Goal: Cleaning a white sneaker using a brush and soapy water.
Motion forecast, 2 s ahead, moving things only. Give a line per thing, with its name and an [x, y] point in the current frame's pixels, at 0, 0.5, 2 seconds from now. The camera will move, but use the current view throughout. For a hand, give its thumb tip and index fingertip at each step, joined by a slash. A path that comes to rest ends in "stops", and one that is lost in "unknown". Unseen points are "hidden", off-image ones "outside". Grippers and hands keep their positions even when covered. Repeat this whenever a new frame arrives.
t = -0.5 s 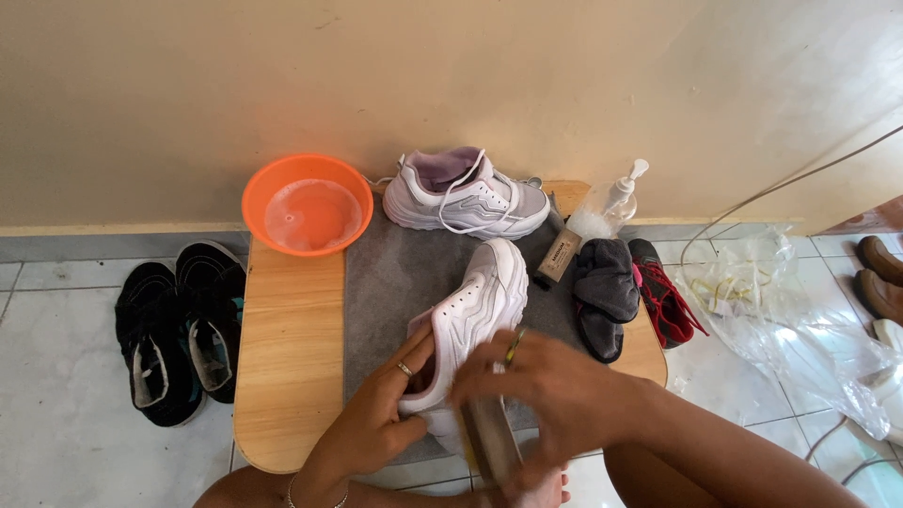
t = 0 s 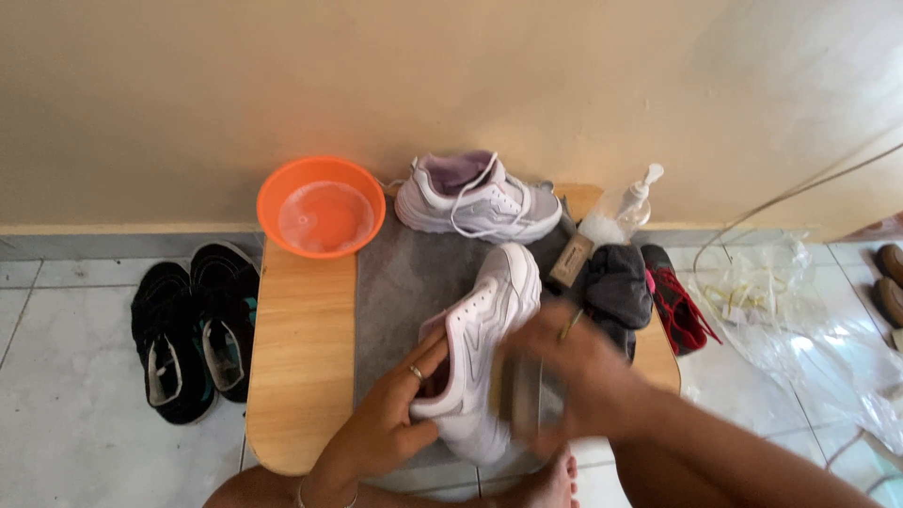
wooden shoe brush with tan bristles: [519, 392] [534, 323] [482, 419]
left hand: [429, 429]/[461, 338] [428, 431]/[459, 334] [425, 411]/[456, 334]
right hand: [522, 436]/[501, 350] [539, 368]/[526, 292] [507, 460]/[461, 382]

